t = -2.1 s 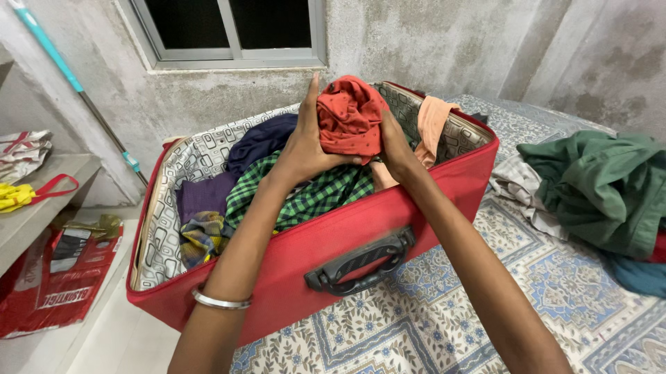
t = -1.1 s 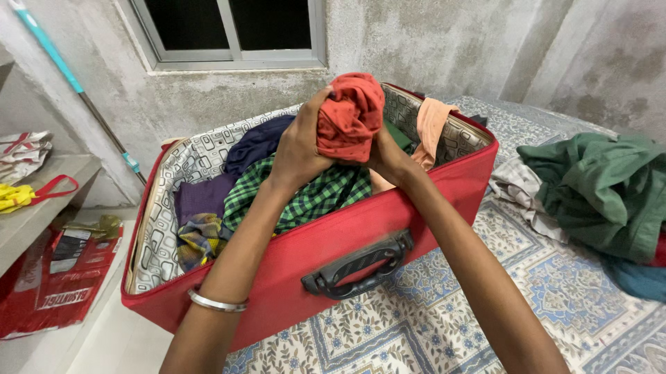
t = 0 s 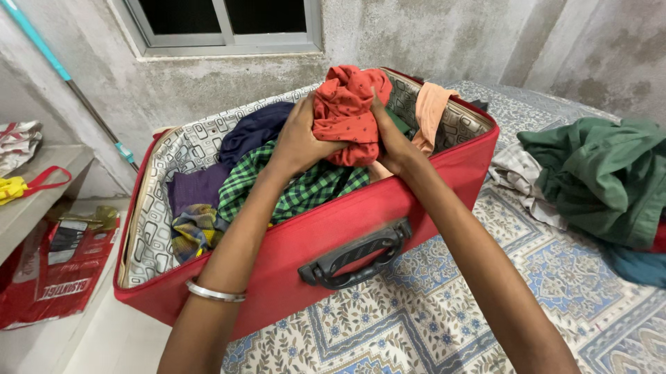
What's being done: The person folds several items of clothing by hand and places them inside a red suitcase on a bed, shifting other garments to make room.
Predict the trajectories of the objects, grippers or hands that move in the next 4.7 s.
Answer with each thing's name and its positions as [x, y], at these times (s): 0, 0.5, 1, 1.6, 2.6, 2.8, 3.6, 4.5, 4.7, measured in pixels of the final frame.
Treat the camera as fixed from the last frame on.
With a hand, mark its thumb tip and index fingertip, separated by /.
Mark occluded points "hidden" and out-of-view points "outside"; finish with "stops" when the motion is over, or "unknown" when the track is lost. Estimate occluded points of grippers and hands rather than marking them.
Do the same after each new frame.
red-orange dotted garment: [349, 114] [338, 121] [336, 120] [387, 109] outside outside outside outside outside
left hand: [350, 143]/[325, 87] [342, 150]/[319, 87] [339, 148]/[308, 78] [388, 138]/[357, 65] [656, 141]/[638, 54] outside outside outside outside
right hand: [375, 98]/[346, 101] [368, 105]/[343, 108] [359, 110]/[356, 90] [419, 76]/[397, 69] outside outside outside outside outside

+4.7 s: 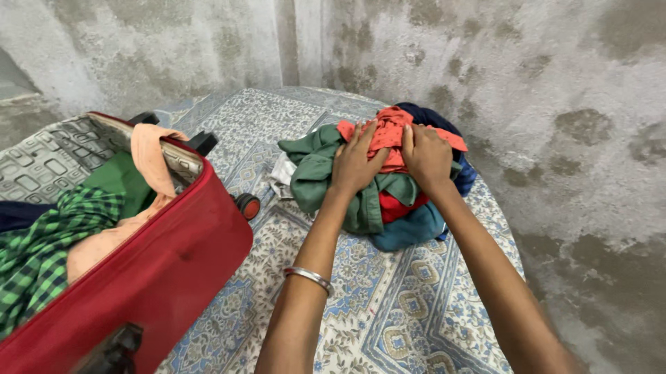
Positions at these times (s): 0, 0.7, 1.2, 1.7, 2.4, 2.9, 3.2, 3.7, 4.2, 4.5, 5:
red-orange dotted garment: [390, 135] [393, 137] [389, 138] [270, 174] [270, 174] [270, 174] hidden hidden hidden hidden hidden
navy blue garment: [21, 214] [21, 214] [21, 214] [21, 214] [21, 214] [21, 214] [21, 214] outside outside [3, 227] [50, 194]
left hand: [387, 152]/[372, 120] [386, 156]/[366, 120] [383, 160]/[358, 122] [343, 165]/[316, 118] [75, 191]/[10, 122] outside outside outside outside outside outside
right hand: [406, 128]/[412, 132] [405, 133]/[415, 121] [407, 137]/[420, 112] [352, 146]/[367, 112] [87, 161]/[16, 117] outside outside outside [6, 250]/[9, 221] outside outside

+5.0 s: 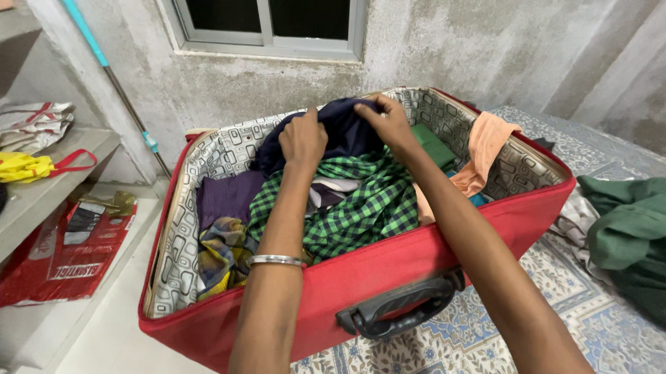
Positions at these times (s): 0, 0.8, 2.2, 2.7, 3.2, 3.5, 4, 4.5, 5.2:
navy blue garment: [338, 130] [356, 128] [360, 135] [365, 129] [357, 131] [356, 134] [368, 134] [363, 125] [365, 132]
left hand: [321, 122]/[314, 118] [341, 123]/[360, 82] [358, 127]/[355, 87] [367, 123]/[350, 92] [348, 159]/[343, 138] [338, 149]/[355, 125] [343, 157]/[356, 123] [330, 110]/[325, 103] [322, 130]/[322, 121]
right hand: [358, 108]/[358, 107] [384, 110]/[381, 105] [372, 148]/[360, 102] [390, 102]/[385, 95] [385, 102]/[384, 90] [360, 118]/[376, 111] [377, 113]/[381, 120] [419, 87]/[409, 97] [418, 92]/[424, 100]

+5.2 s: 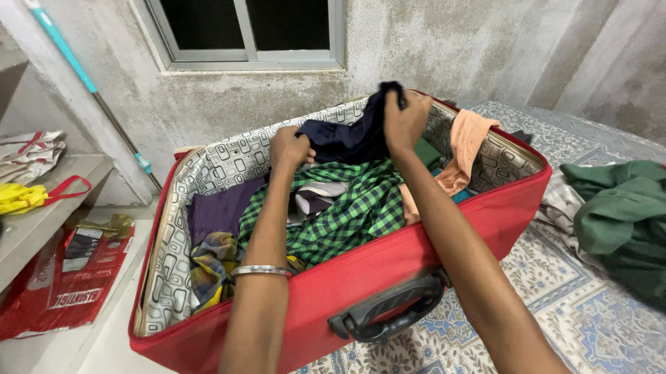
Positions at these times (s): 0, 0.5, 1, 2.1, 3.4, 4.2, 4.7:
navy blue garment: [351, 135] [354, 131] [350, 137] [341, 136] [348, 110] [339, 121] [342, 128]
left hand: [302, 138]/[303, 129] [283, 122]/[276, 114] [310, 150]/[311, 148] [308, 170]/[308, 148] [315, 117]/[291, 81] [307, 120]/[283, 84] [300, 118]/[284, 114]
right hand: [392, 93]/[399, 100] [415, 95]/[409, 91] [386, 93]/[395, 96] [352, 124]/[371, 80] [384, 89]/[425, 66] [373, 107]/[383, 101] [395, 102]/[408, 92]

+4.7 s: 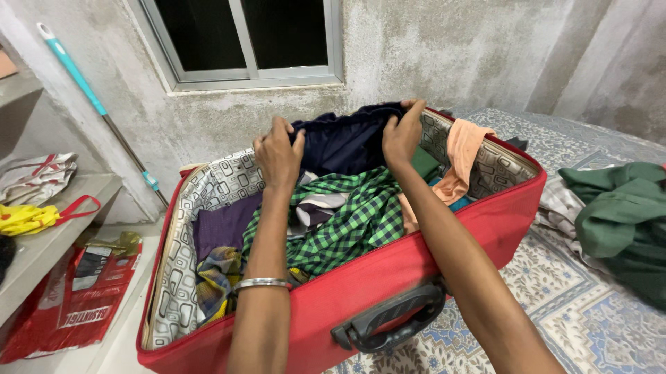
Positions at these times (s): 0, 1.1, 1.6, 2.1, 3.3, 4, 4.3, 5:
navy blue garment: [343, 140] [347, 142] [346, 142] [335, 143] [334, 150] [332, 147] [338, 141] [341, 140]
left hand: [303, 132]/[287, 128] [338, 138]/[316, 127] [311, 128]/[293, 134] [276, 115]/[273, 125] [301, 136]/[289, 139] [294, 129]/[288, 132] [312, 124]/[304, 122] [327, 130]/[326, 127]
right hand: [394, 114]/[407, 104] [356, 117]/[372, 110] [384, 116]/[388, 120] [380, 122]/[387, 114] [370, 135]/[379, 135] [358, 130]/[364, 122] [358, 120]/[368, 108] [357, 117]/[354, 108]

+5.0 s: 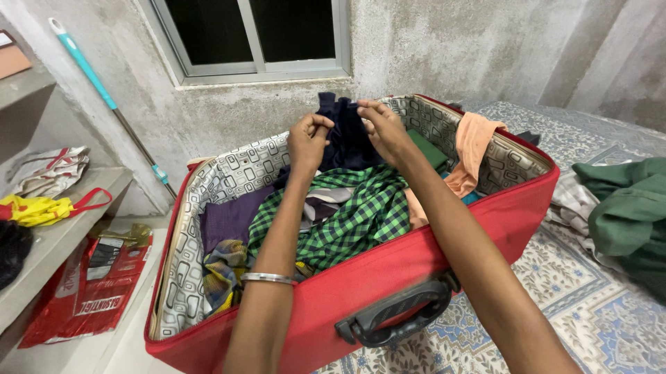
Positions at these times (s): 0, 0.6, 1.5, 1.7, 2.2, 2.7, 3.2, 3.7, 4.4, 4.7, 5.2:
navy blue garment: [344, 135] [342, 136] [339, 133] [341, 140] [333, 136] [336, 137] [337, 138] [333, 130] [357, 126] [357, 128] [350, 131]
left hand: [329, 124]/[329, 122] [342, 131]/[325, 116] [322, 132]/[324, 117] [322, 137]/[328, 124] [309, 131]/[313, 118] [314, 135]/[322, 119] [315, 136]/[323, 120] [310, 134]/[316, 117] [340, 144]/[340, 106] [359, 146]/[342, 111] [338, 135]/[330, 115]
right hand: [360, 111]/[358, 102] [354, 119]/[356, 102] [365, 104]/[360, 106] [347, 116]/[348, 116] [348, 128]/[352, 118] [348, 129]/[346, 129] [349, 123]/[346, 123] [355, 115]/[352, 115] [363, 116]/[366, 102] [368, 112]/[374, 101] [362, 112]/[365, 113]

